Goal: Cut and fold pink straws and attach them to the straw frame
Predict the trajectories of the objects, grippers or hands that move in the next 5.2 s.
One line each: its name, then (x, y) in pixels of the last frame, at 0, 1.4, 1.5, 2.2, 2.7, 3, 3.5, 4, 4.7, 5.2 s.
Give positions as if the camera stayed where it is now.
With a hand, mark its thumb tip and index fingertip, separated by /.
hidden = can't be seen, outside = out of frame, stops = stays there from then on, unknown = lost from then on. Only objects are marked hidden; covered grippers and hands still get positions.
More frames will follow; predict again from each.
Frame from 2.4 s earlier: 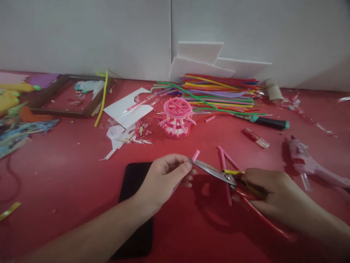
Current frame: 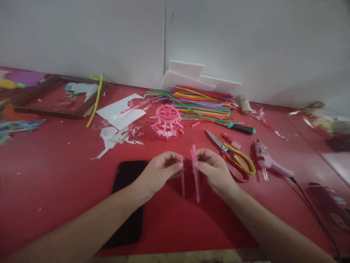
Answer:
bunch of long pink straws: (196, 173) (184, 177) (184, 177) (185, 188) (183, 185) (183, 187) (183, 188) (183, 191) (184, 189) (180, 194)
left hand: (187, 165)/(182, 162) (184, 169)/(179, 164) (184, 169)/(179, 164) (189, 176)/(183, 171) (190, 172)/(188, 169) (189, 172)/(187, 167) (188, 168)/(186, 164) (188, 168)/(187, 165) (191, 169)/(187, 165) (191, 172)/(185, 166)
right hand: (192, 161)/(191, 158) (186, 167)/(188, 172) (185, 168)/(187, 172) (189, 171)/(189, 161) (190, 170)/(188, 163) (189, 170)/(187, 163) (189, 171)/(186, 165) (188, 171)/(185, 165) (190, 174)/(186, 164) (188, 178)/(186, 169)

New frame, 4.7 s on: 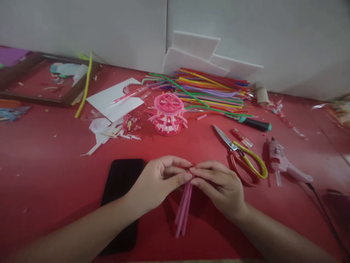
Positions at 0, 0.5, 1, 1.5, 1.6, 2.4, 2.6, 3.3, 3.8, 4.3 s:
bunch of long pink straws: (185, 204) (180, 208) (179, 188) (174, 165) (179, 163) (194, 164) (196, 172) (196, 167) (198, 167) (171, 149)
left hand: (194, 174)/(189, 167) (194, 178)/(187, 167) (194, 171)/(195, 169) (192, 171)/(194, 170) (193, 174)/(195, 170) (185, 173)/(188, 172) (187, 175)/(190, 174) (185, 172)/(189, 173) (188, 175)/(190, 175) (188, 161)/(180, 166)
right hand: (192, 179)/(188, 170) (189, 184)/(188, 175) (209, 168)/(210, 172) (197, 168)/(199, 175) (197, 167)/(198, 175) (188, 171)/(185, 176) (190, 171)/(185, 177) (190, 171)/(186, 176) (192, 174)/(189, 180) (190, 178)/(189, 169)

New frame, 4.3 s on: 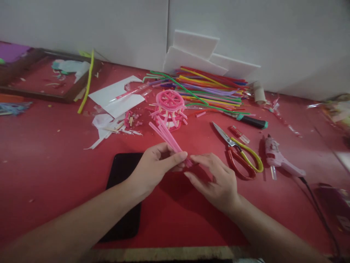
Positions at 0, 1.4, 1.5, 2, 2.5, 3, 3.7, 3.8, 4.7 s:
bunch of long pink straws: (172, 142) (173, 148) (173, 148) (171, 146) (172, 146) (178, 144) (167, 132) (166, 132) (174, 135)
left hand: (188, 154)/(180, 159) (192, 169)/(190, 166) (193, 169)/(190, 166) (194, 171)/(190, 167) (196, 172)/(191, 168) (196, 171)/(193, 169) (187, 154)/(184, 155) (184, 152)/(182, 153) (189, 157)/(184, 155)
right hand: (189, 170)/(189, 160) (193, 176)/(192, 176) (193, 176)/(192, 176) (194, 173)/(192, 174) (195, 171)/(192, 177) (190, 175)/(189, 179) (190, 155)/(187, 160) (195, 134)/(193, 136) (196, 164)/(196, 153)

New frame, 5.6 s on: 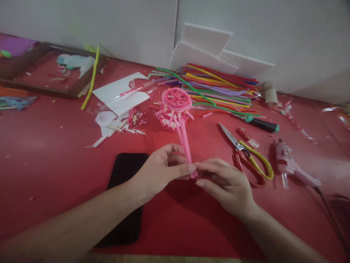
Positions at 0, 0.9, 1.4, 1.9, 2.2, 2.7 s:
bunch of long pink straws: (186, 146) (191, 147) (186, 145) (187, 140) (190, 138) (187, 140)
left hand: (198, 168)/(184, 158) (202, 176)/(188, 160) (202, 170)/(186, 157) (198, 167)/(184, 161) (199, 168)/(196, 164) (198, 169)/(197, 168)
right hand: (196, 181)/(193, 165) (193, 183)/(192, 170) (202, 173)/(195, 181) (194, 172)/(194, 181) (195, 170)/(195, 179) (196, 172)/(192, 176)

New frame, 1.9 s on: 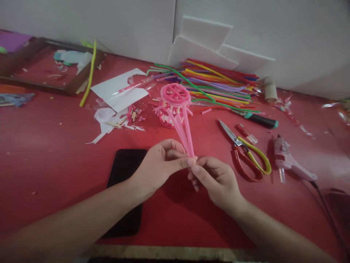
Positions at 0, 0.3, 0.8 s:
left hand: (197, 162)/(183, 156) (198, 163)/(195, 159) (197, 164)/(196, 162)

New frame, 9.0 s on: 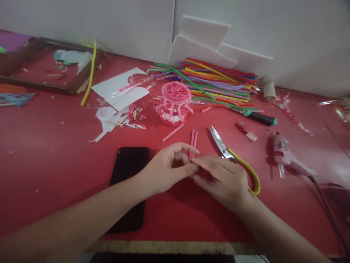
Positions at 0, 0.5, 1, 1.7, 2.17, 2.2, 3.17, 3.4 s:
left hand: (202, 166)/(198, 156) (197, 156)/(196, 151) (203, 174)/(199, 154) (193, 157)/(187, 150) (197, 159)/(192, 149) (197, 160)/(193, 149) (191, 154)/(190, 150) (189, 161)/(196, 160)
right hand: (195, 170)/(192, 163) (194, 169)/(193, 160) (195, 177)/(193, 165) (198, 163)/(205, 136) (204, 165)/(198, 157) (203, 166)/(198, 157) (212, 155)/(208, 147) (212, 155)/(208, 146)

